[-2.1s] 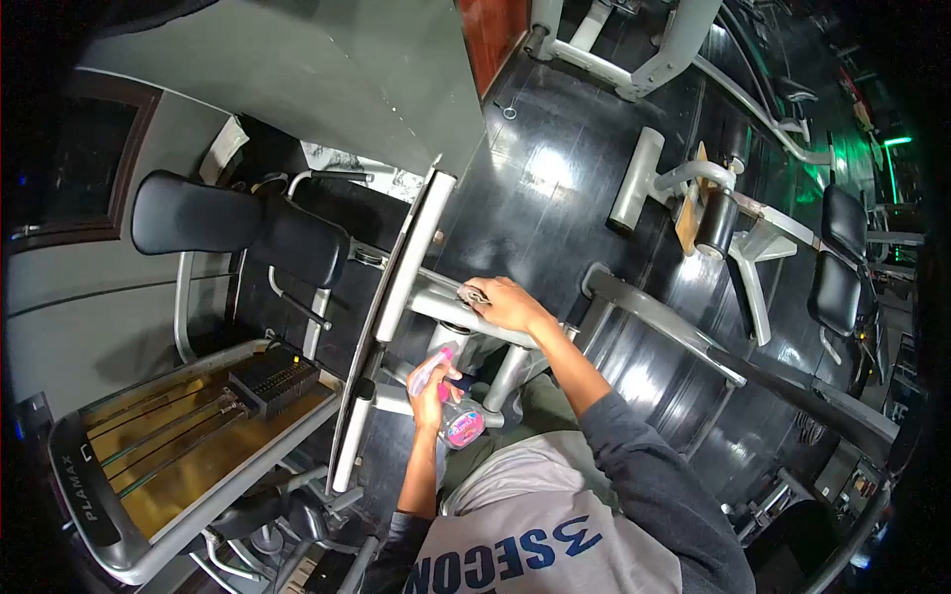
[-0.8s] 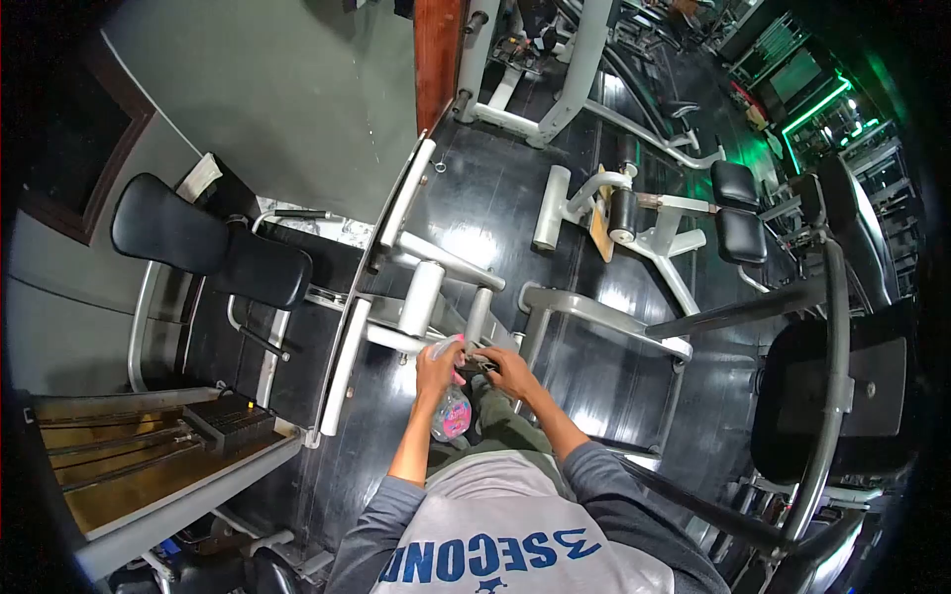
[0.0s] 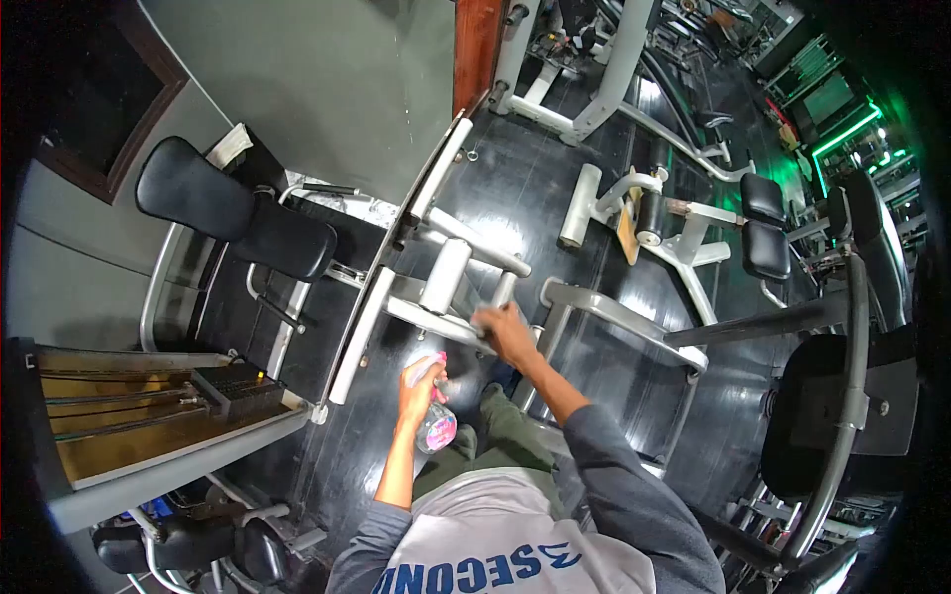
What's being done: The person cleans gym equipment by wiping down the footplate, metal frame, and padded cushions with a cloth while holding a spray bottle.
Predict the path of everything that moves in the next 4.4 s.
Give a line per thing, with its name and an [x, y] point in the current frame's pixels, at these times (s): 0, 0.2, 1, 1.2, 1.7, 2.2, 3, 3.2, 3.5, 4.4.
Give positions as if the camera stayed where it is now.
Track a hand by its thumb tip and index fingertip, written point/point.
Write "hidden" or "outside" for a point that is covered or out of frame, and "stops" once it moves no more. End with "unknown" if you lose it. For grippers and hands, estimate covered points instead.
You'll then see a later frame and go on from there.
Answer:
clear spray bottle with pink nozzle: [434, 413] [428, 412] [426, 434] [422, 439] [414, 447] [411, 452] [400, 457] [399, 455] [403, 447] [477, 376]
grey-beige cleaning cloth: [484, 316] [498, 299] [489, 321] [496, 339] [476, 350] [464, 350] [437, 346] [470, 359] [441, 347] [552, 389]
left hand: [441, 362]/[446, 365] [432, 368]/[439, 368] [431, 390]/[435, 391] [426, 397]/[431, 398] [417, 403]/[423, 405] [413, 407]/[419, 412] [398, 416]/[404, 415] [395, 414]/[402, 414] [404, 406]/[409, 403] [507, 320]/[501, 330]
right hand: [493, 333]/[475, 319] [509, 299]/[491, 289] [501, 330]/[482, 313] [497, 357]/[494, 332] [482, 375]/[470, 347] [482, 365]/[458, 353] [448, 338]/[442, 330] [469, 350]/[463, 344] [448, 337]/[441, 332] [566, 377]/[558, 375]

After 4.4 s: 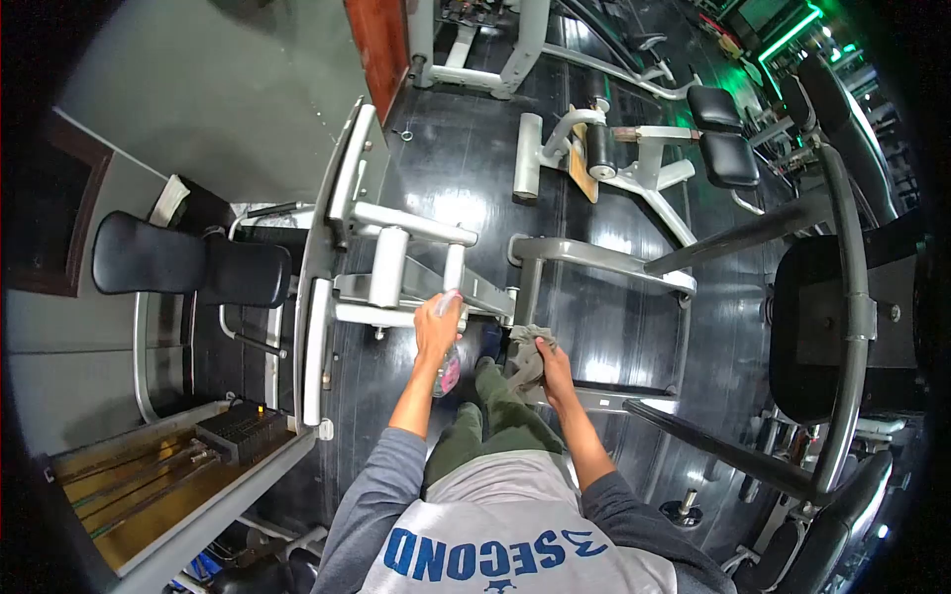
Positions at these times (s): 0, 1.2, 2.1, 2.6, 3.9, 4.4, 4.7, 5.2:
clear spray bottle with pink nozzle: [444, 361] [453, 336] [453, 336] [456, 333] [463, 323] [455, 339] [446, 349] [595, 473]
grey-beige cleaning cloth: [528, 353] [475, 280] [488, 302] [488, 293] [502, 305] [491, 329] [526, 353] [657, 535]
left hand: [458, 296]/[457, 307] [452, 289]/[455, 300] [451, 291]/[453, 301] [451, 295]/[455, 304] [455, 294]/[456, 306] [460, 295]/[460, 307] [462, 296]/[464, 306] [650, 471]/[644, 475]
right hand: [539, 338]/[531, 337] [477, 298]/[479, 274] [492, 300]/[496, 283] [489, 306]/[489, 281] [503, 313]/[505, 297] [495, 322]/[492, 309] [536, 347]/[535, 334] [655, 537]/[687, 535]

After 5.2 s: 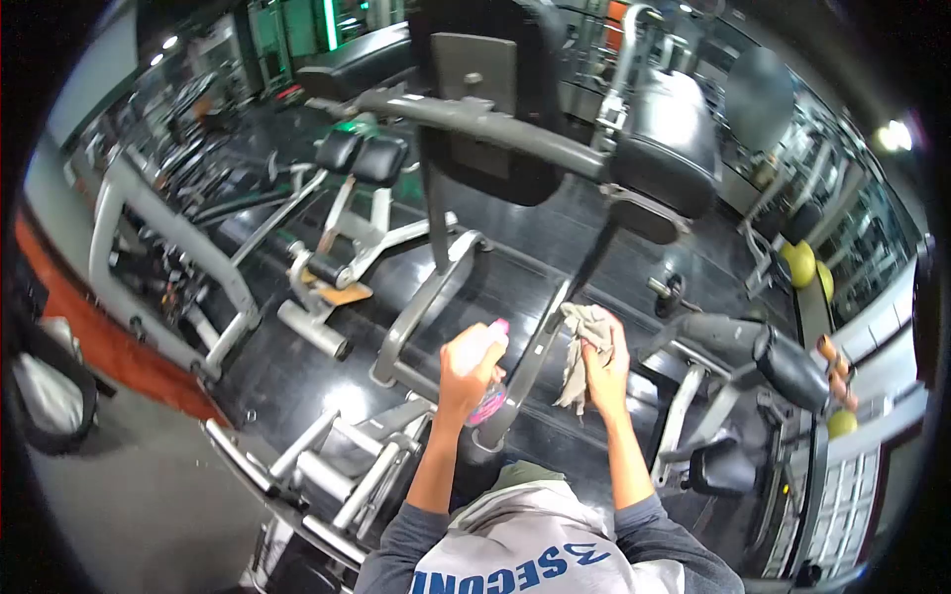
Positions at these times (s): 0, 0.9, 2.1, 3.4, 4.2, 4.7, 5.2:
clear spray bottle with pink nozzle: [483, 388] [576, 263] [577, 211] [555, 211] [564, 213] [538, 211] [515, 175]
grey-beige cleaning cloth: [584, 342] [607, 224] [685, 275] [664, 195] [638, 164] [652, 207] [597, 201]
left hand: [499, 344]/[503, 349] [582, 225]/[587, 233] [606, 193]/[600, 208] [575, 175]/[573, 195] [572, 179]/[573, 200] [551, 179]/[554, 198] [542, 168]/[531, 177]
right hand: [585, 343]/[595, 313] [605, 261]/[608, 221] [678, 283]/[697, 269] [663, 217]/[669, 184] [638, 192]/[640, 150] [647, 227]/[657, 193] [592, 224]/[600, 185]

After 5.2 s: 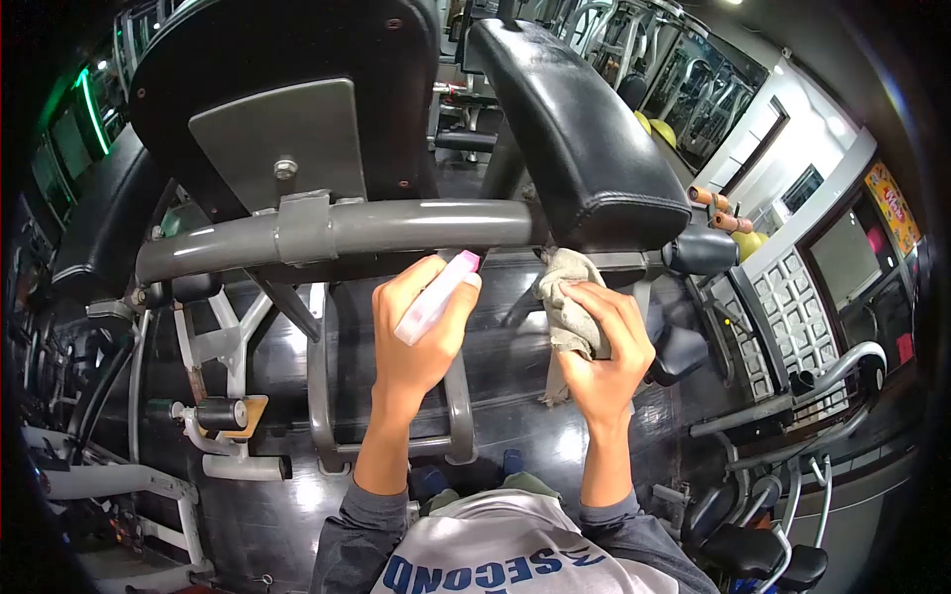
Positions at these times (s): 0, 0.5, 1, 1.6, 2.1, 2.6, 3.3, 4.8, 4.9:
clear spray bottle with pink nozzle: [432, 309] [331, 281] [315, 293] [316, 288] [311, 313] [309, 325] [299, 338] [217, 328] [212, 329]
grey-beige cleaning cloth: [569, 304] [414, 237] [460, 227] [437, 233] [464, 264] [483, 286] [434, 285] [342, 249] [312, 261]
left hand: [467, 282]/[456, 300] [367, 255]/[358, 269] [322, 226]/[340, 243] [317, 220]/[337, 238] [317, 220]/[343, 232] [320, 221]/[344, 233] [310, 220]/[331, 248] [222, 247]/[237, 236] [218, 246]/[235, 235]
right hand: [570, 333]/[573, 287] [435, 286]/[411, 218] [470, 241]/[473, 189] [454, 281]/[443, 211] [467, 282]/[480, 238] [510, 271]/[523, 259] [461, 252]/[451, 245] [350, 269]/[342, 214] [327, 284]/[309, 229]

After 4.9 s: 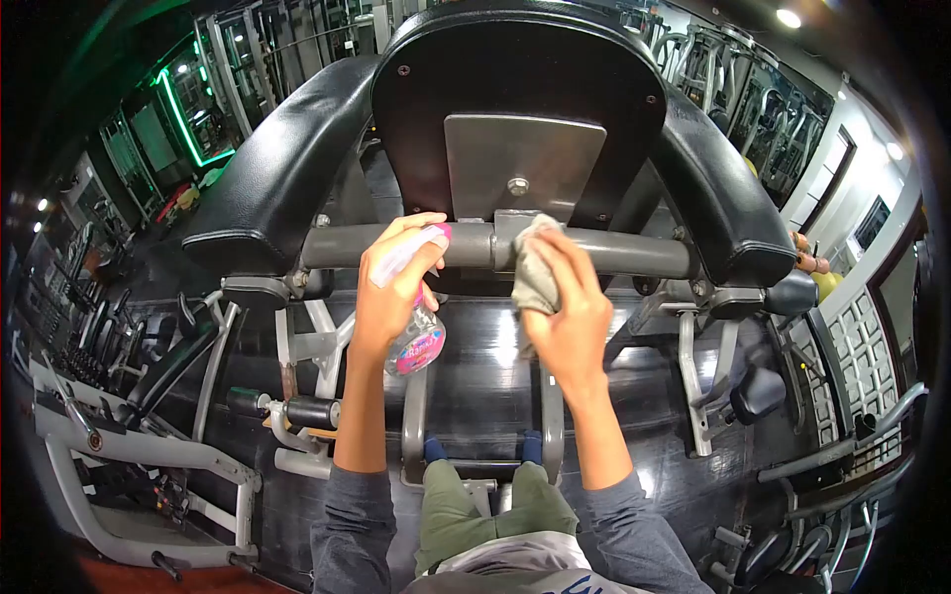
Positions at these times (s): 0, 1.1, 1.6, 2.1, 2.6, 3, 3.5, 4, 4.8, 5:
clear spray bottle with pink nozzle: [413, 319] [425, 315] [420, 335] [385, 362] [400, 339] [417, 254] [408, 280] [399, 280] [405, 281] [406, 284]
grey-beige cleaning cloth: [536, 270] [543, 288] [522, 317] [492, 321] [568, 319] [625, 293] [567, 86] [580, 64] [460, 101] [581, 113]
left hand: [438, 242]/[448, 235] [437, 248]/[448, 258] [442, 256]/[448, 237] [396, 287]/[414, 290] [430, 246]/[441, 266] [428, 112]/[456, 140] [413, 181]/[445, 191] [381, 181]/[413, 215] [399, 199]/[424, 222] [397, 196]/[420, 223]
right hand: [543, 292]/[540, 242] [533, 296]/[554, 265] [545, 292]/[556, 282] [518, 288]/[506, 278] [576, 311]/[591, 281] [612, 289]/[649, 262] [560, 124]/[570, 52] [579, 109]/[582, 30] [490, 158]/[455, 77] [580, 154]/[596, 80]

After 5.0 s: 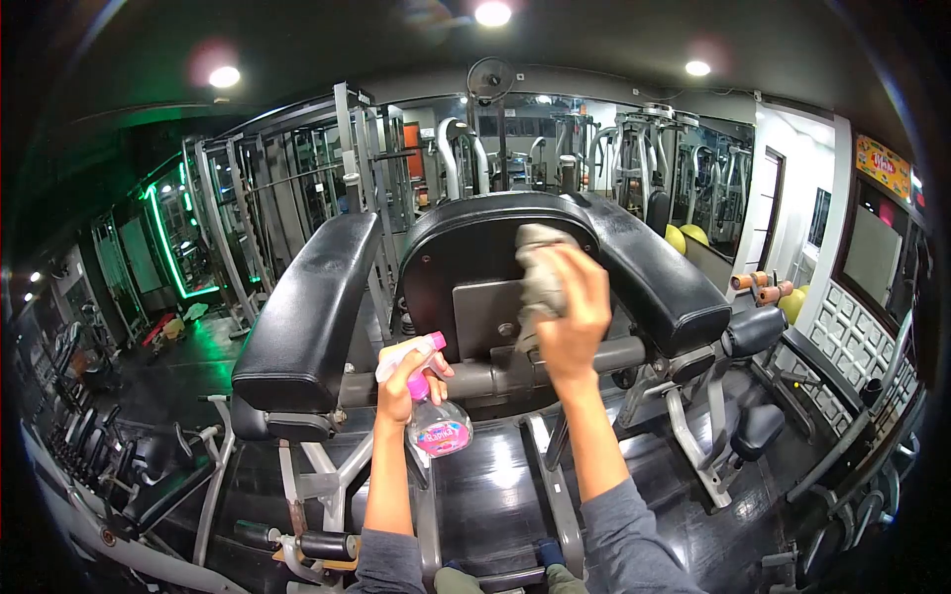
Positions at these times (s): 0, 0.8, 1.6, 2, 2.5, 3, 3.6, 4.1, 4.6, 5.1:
grey-beige cleaning cloth: [542, 272] [435, 282] [474, 290] [485, 300] [530, 285] [551, 276] [549, 327] [567, 334] [572, 337] [565, 342]
left hand: [422, 347]/[439, 366] [405, 363]/[434, 374] [398, 361]/[432, 384] [411, 365]/[435, 385] [433, 364]/[445, 379] stops
right hand: [545, 299]/[549, 250] [467, 309]/[432, 273] [503, 301]/[465, 273] [515, 312]/[479, 293] [550, 299]/[520, 274] [566, 296]/[543, 261] [575, 336]/[540, 318] [591, 346]/[566, 325] [593, 353]/[573, 335] [586, 343]/[553, 327]

